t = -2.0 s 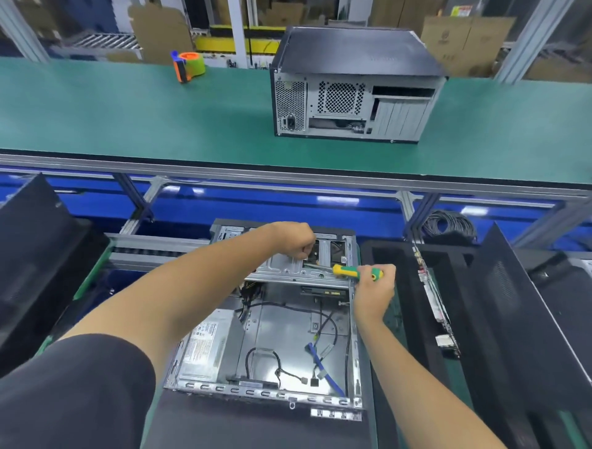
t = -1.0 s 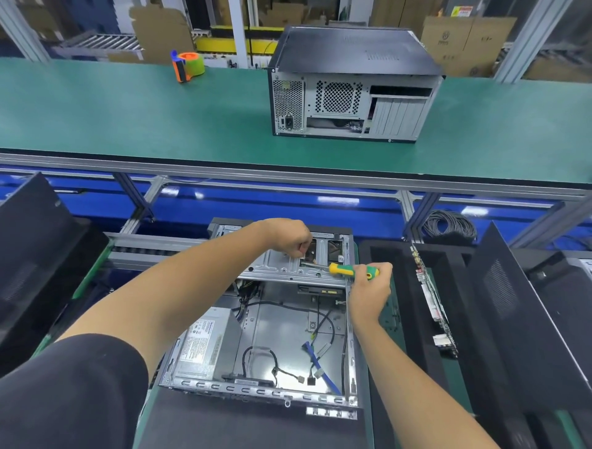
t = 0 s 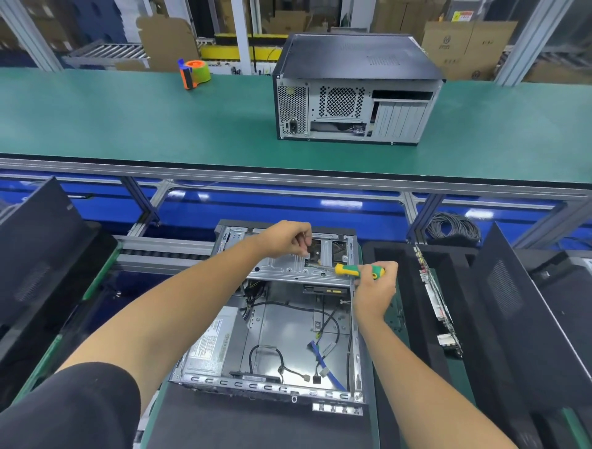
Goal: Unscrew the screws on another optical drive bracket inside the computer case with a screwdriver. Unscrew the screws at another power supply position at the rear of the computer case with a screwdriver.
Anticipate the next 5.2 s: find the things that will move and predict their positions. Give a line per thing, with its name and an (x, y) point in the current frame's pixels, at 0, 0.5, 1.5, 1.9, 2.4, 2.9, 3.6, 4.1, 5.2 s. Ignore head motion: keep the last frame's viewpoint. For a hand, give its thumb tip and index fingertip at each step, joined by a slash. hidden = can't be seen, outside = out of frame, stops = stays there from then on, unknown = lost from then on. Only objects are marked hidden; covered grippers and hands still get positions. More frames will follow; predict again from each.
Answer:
green and yellow screwdriver: (347, 269) (421, 283) (451, 380) (412, 295) (364, 320) (357, 332) (305, 343) (330, 318) (416, 301)
hard drive with green circuit board: (327, 290) (327, 290) (327, 290) (328, 291) (330, 293) (322, 315) (272, 310) (291, 307) (415, 337)
left hand: (304, 255)/(304, 246) (365, 289)/(357, 283) (423, 413)/(408, 386) (370, 289)/(364, 290) (323, 277)/(307, 288) (322, 326)/(314, 328) (271, 311)/(260, 306) (288, 279)/(274, 270) (430, 291)/(424, 283)
right hand: (368, 267)/(371, 268) (439, 259)/(439, 261) (447, 359)/(453, 356) (416, 265)/(429, 277) (368, 309)/(380, 312) (363, 320)/(372, 322) (311, 344)/(320, 350) (340, 314)/(356, 302) (434, 286)/(416, 276)

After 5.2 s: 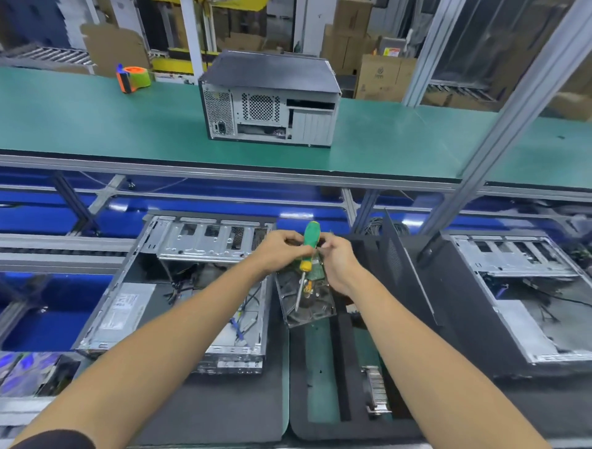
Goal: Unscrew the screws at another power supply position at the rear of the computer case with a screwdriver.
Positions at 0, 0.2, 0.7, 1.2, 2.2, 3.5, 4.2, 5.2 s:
green and yellow screwdriver: (306, 263) (321, 270) (339, 276) (389, 327) (429, 365) (270, 256) (144, 295) (110, 377)
hard drive with green circuit board: (306, 293) (320, 301) (372, 318) (419, 354) (449, 376) hidden hidden hidden
left hand: (315, 252)/(313, 248) (327, 260)/(326, 256) (347, 273)/(342, 268) (400, 334)/(391, 325) (429, 378)/(427, 357) (265, 276)/(265, 260) (136, 265)/(142, 270) (109, 380)/(118, 369)
right hand: (320, 250)/(308, 244) (331, 280)/(319, 246) (377, 299)/(384, 293) (424, 359)/(437, 357) (442, 394)/(463, 394) (263, 265)/(271, 259) (137, 308)/(155, 290) (128, 327)/(133, 295)

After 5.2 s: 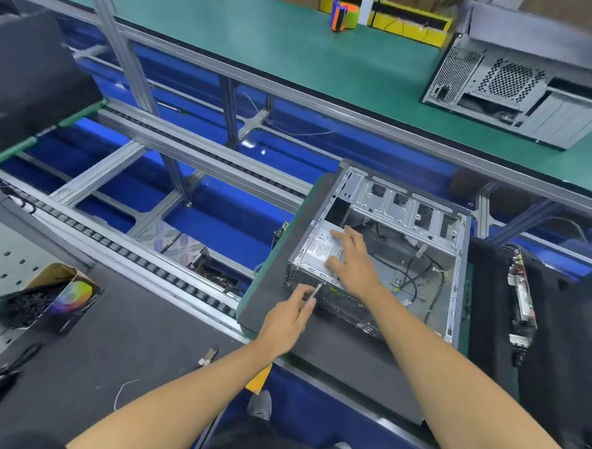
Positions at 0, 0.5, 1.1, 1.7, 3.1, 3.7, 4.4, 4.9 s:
green and yellow screwdriver: (312, 296) (294, 332) (300, 332) (297, 338) (297, 335) (298, 334) (294, 334) (302, 339)
left hand: (313, 299)/(316, 293) (318, 298)/(323, 293) (325, 308)/(312, 303) (319, 296)/(322, 307) (312, 296)/(322, 304) (321, 317)/(313, 311) (317, 320)/(317, 306) (324, 318)/(313, 321)

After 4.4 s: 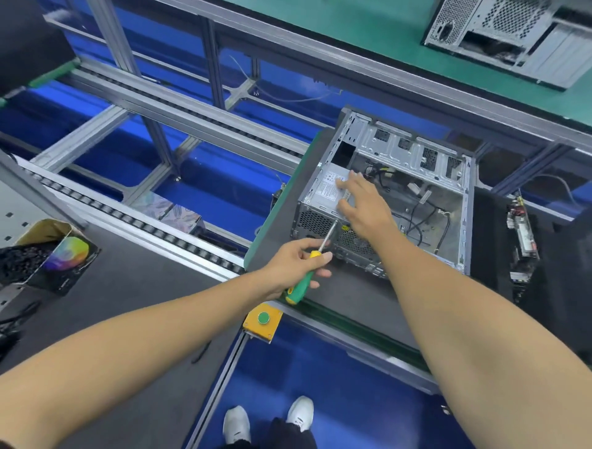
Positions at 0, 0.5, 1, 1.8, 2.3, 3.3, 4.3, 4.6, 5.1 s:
green and yellow screwdriver: (308, 271) (318, 274) (313, 272) (313, 272) (310, 273) (317, 271) (313, 258) (255, 272) (293, 224)
small silver screw: hidden hidden hidden hidden hidden (342, 219) hidden hidden (310, 260)
left hand: (331, 254)/(330, 244) (339, 252)/(327, 257) (328, 244)/(326, 253) (324, 246)/(326, 258) (324, 244)/(324, 247) (343, 216)/(339, 230) (315, 258)/(308, 257) (310, 260)/(303, 256) (310, 217)/(299, 216)

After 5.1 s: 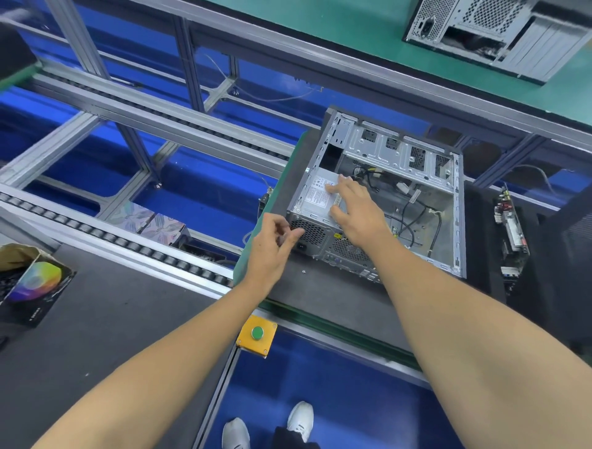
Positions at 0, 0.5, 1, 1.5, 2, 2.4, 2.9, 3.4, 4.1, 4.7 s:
green and yellow screwdriver: (283, 236) (287, 234) (290, 234) (291, 231) (291, 230) (276, 274) (277, 272) stops
left hand: (301, 227)/(289, 227) (288, 235)/(290, 221) (291, 235)/(293, 223) (290, 235)/(293, 222) (291, 232)/(297, 225) (298, 229)/(289, 232) (295, 235)/(290, 244) (301, 235)/(287, 235) stops

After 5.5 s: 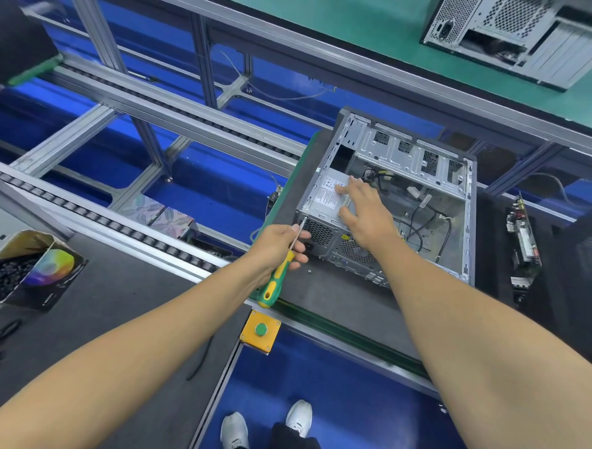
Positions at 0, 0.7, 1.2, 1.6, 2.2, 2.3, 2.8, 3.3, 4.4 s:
green and yellow screwdriver: (284, 267) (283, 266) (251, 285) (256, 280) hidden hidden hidden (286, 251) (270, 277)
small silver screw: hidden (305, 218) (302, 238) (299, 254) (296, 275) stops
left hand: (295, 225)/(306, 236) (308, 215)/(307, 224) (305, 265)/(305, 260) (293, 271)/(312, 259) (293, 235)/(289, 232) (289, 223)/(288, 226) (262, 230)/(269, 238) (285, 254)/(278, 263) (284, 253)/(282, 263)

